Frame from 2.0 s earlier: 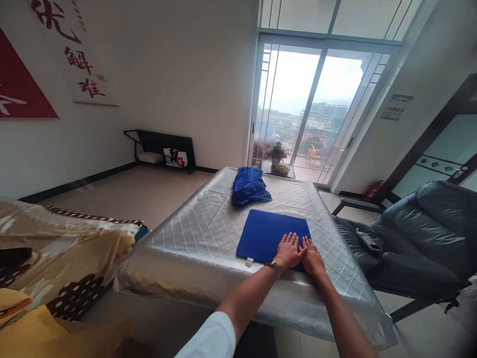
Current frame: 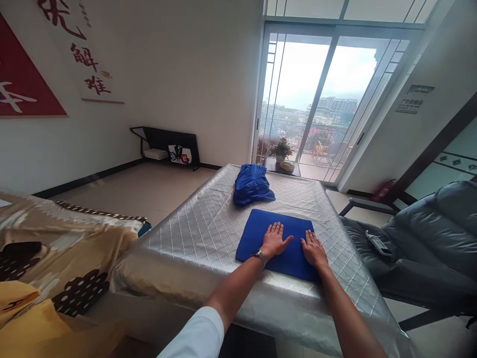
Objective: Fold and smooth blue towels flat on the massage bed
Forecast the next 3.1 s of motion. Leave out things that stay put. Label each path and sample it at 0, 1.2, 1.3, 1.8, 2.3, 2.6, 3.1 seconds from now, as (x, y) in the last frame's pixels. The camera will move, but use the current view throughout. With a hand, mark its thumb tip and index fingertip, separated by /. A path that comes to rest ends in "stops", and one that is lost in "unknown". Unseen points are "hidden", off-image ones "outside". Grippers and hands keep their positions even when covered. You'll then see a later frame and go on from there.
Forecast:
left hand: (290, 235)/(282, 225) (269, 225)/(256, 217) (280, 225)/(268, 216) (293, 223)/(285, 216) (263, 214)/(253, 208) (288, 221)/(282, 214) (285, 221)/(278, 214)
right hand: (302, 240)/(307, 232) (301, 228)/(306, 222) stops

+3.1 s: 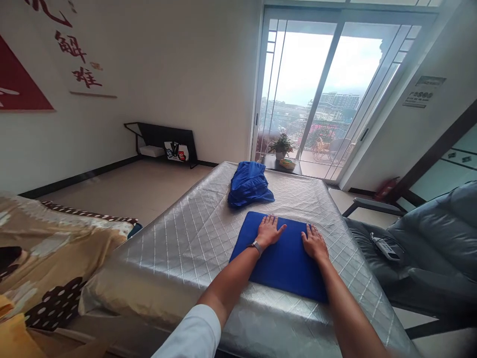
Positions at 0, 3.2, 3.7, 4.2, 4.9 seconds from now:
left hand: (285, 225)/(277, 217) (220, 238)/(217, 229) (219, 238)/(217, 230) (219, 240)/(217, 231) (293, 270)/(294, 256)

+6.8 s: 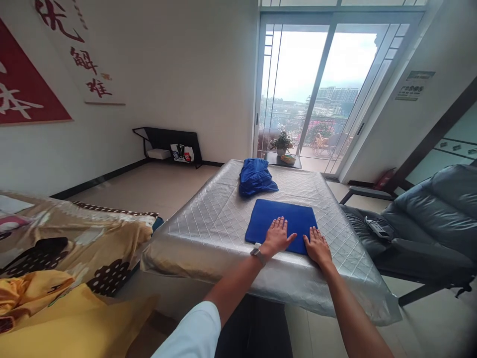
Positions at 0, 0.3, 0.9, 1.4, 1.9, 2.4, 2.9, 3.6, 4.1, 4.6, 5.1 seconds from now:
left hand: (295, 233)/(285, 220) (301, 234)/(293, 224) (266, 231)/(256, 219) (276, 224)/(261, 215) (292, 222)/(285, 213) (267, 220)/(257, 211) (267, 219)/(256, 211) (294, 219)/(285, 211) (269, 212)/(259, 205) (275, 210)/(263, 203) (299, 211)/(292, 205)
right hand: (305, 236)/(312, 228) (306, 237)/(312, 228) (305, 232)/(311, 225) (306, 229)/(311, 222) (306, 229)/(311, 222) (307, 229)/(311, 221) (304, 222)/(309, 215) (305, 222)/(309, 216) (304, 219)/(308, 213) (303, 214)/(308, 208) (303, 214)/(308, 209)

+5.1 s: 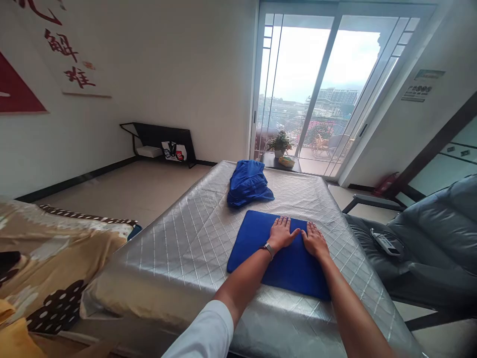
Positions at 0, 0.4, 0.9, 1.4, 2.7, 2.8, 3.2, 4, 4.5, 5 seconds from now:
left hand: (298, 229)/(290, 219) (261, 219)/(252, 210) (261, 220)/(252, 210) (261, 220)/(251, 210) (263, 222)/(253, 213) (261, 223)/(251, 213) (262, 222)/(252, 211) (261, 242)/(252, 228) (266, 246)/(255, 230) (296, 272)/(290, 252)
right hand: (303, 231)/(308, 223) (303, 231)/(308, 223) (303, 231)/(309, 223) (302, 229)/(305, 221) (301, 230)/(306, 223) (302, 230)/(307, 222) (304, 254)/(308, 242) (305, 256)/(309, 244) (303, 272)/(308, 256) (304, 271)/(308, 256)

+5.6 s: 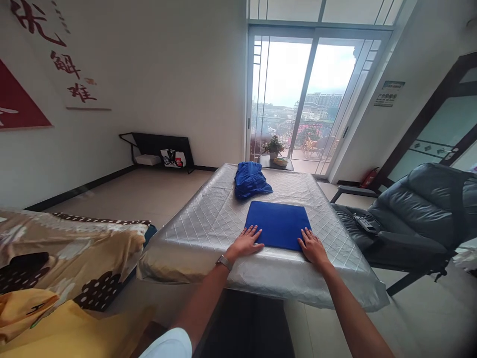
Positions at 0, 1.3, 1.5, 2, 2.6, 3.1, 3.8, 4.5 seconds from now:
folded blue towel: (277, 225) (278, 224) (279, 226) (300, 239) (301, 178) (291, 186) stops
left hand: (264, 246)/(261, 232) (249, 242)/(250, 244) (247, 241)/(248, 244) (251, 218)/(257, 216) (276, 156)/(277, 157) (276, 193)/(276, 194) (262, 184)/(262, 181) (241, 165)/(241, 165)
right hand: (300, 241)/(302, 232) (313, 247)/(310, 245) (316, 248)/(312, 245) (363, 237)/(354, 225) (333, 162)/(335, 161) (313, 195)/(312, 195) stops

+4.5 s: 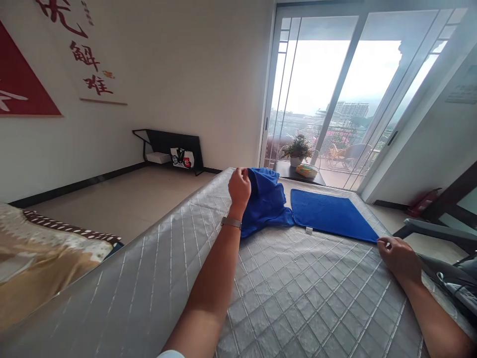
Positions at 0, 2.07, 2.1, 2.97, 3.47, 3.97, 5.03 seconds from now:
long blue towel: (258, 197) outside outside outside outside (288, 331) (290, 331)
crumpled pile of blue towels: (263, 209) (263, 209) (263, 209) (263, 209) (263, 209) (263, 209) (243, 195)
left hand: (246, 170)/(247, 170) (219, 265)/(229, 250) (217, 266)/(228, 250) outside (179, 234)/(183, 233) (221, 221)/(220, 212) (218, 214)/(223, 200)

